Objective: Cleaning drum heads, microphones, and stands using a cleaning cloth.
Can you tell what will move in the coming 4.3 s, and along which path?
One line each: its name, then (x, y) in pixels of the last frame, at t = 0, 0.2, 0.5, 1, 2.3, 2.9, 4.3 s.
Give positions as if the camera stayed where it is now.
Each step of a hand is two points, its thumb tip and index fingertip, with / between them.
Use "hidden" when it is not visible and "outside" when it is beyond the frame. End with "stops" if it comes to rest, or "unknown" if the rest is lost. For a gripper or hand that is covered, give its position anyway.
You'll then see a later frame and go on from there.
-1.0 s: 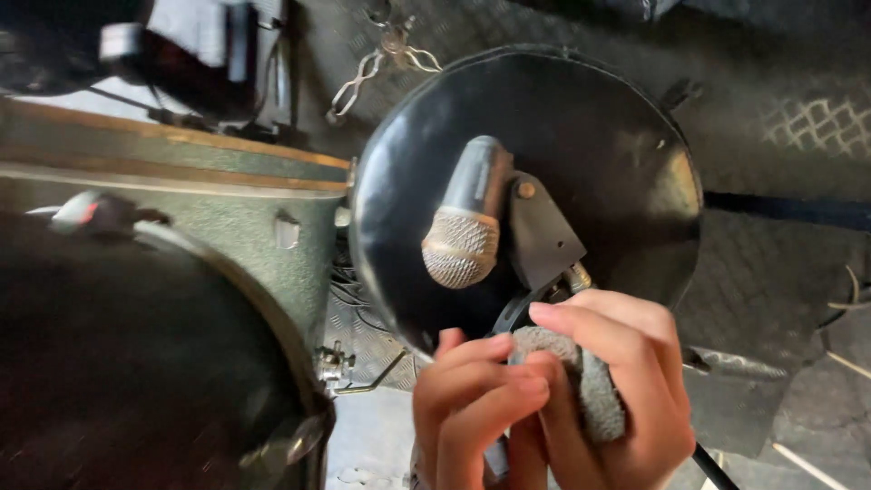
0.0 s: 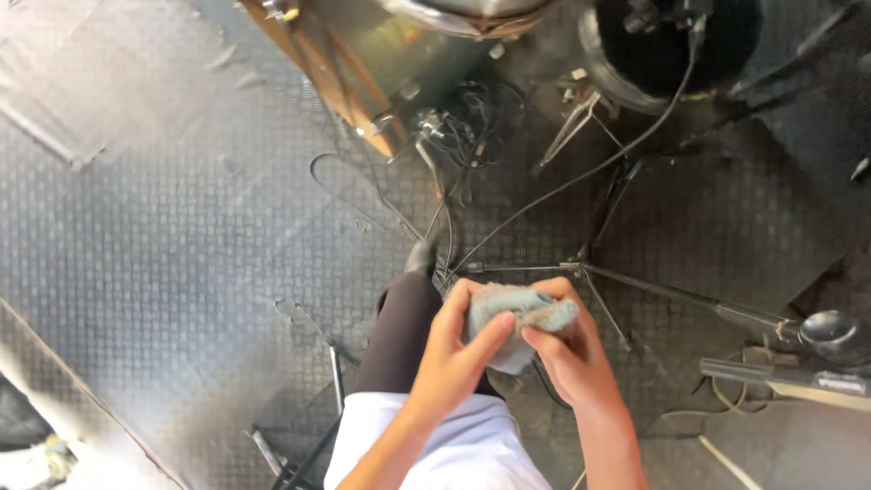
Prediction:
grey-blue cleaning cloth: (514, 321) (462, 337) (425, 372) outside outside outside outside
left hand: (511, 317)/(502, 308) (451, 340)/(442, 330) (404, 374)/(385, 367) outside/(227, 489) outside outside outside
right hand: (526, 331)/(531, 304) (482, 347)/(490, 307) (448, 368)/(462, 339) outside/(248, 480) outside outside outside

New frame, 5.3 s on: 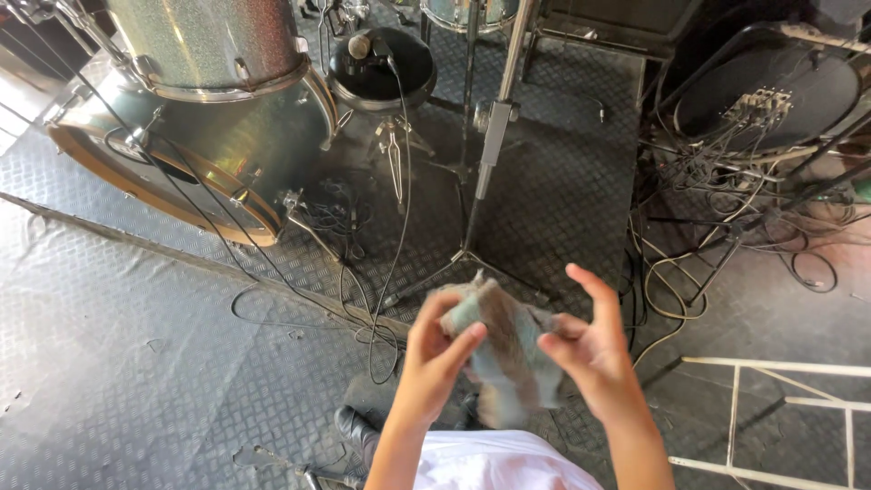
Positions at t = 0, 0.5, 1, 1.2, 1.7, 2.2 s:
grey-blue cleaning cloth: (504, 347) (528, 337) (512, 346) (528, 315) (572, 280) (633, 210)
left hand: (485, 333)/(479, 300) (502, 325)/(482, 301) (503, 323)/(478, 292) (501, 323)/(499, 277) (580, 297)/(582, 285) (615, 231)/(633, 236)
right hand: (545, 343)/(575, 269) (549, 338)/(558, 319) (577, 302)/(600, 275) (535, 359)/(544, 295) (573, 302)/(574, 287) (629, 253)/(663, 181)

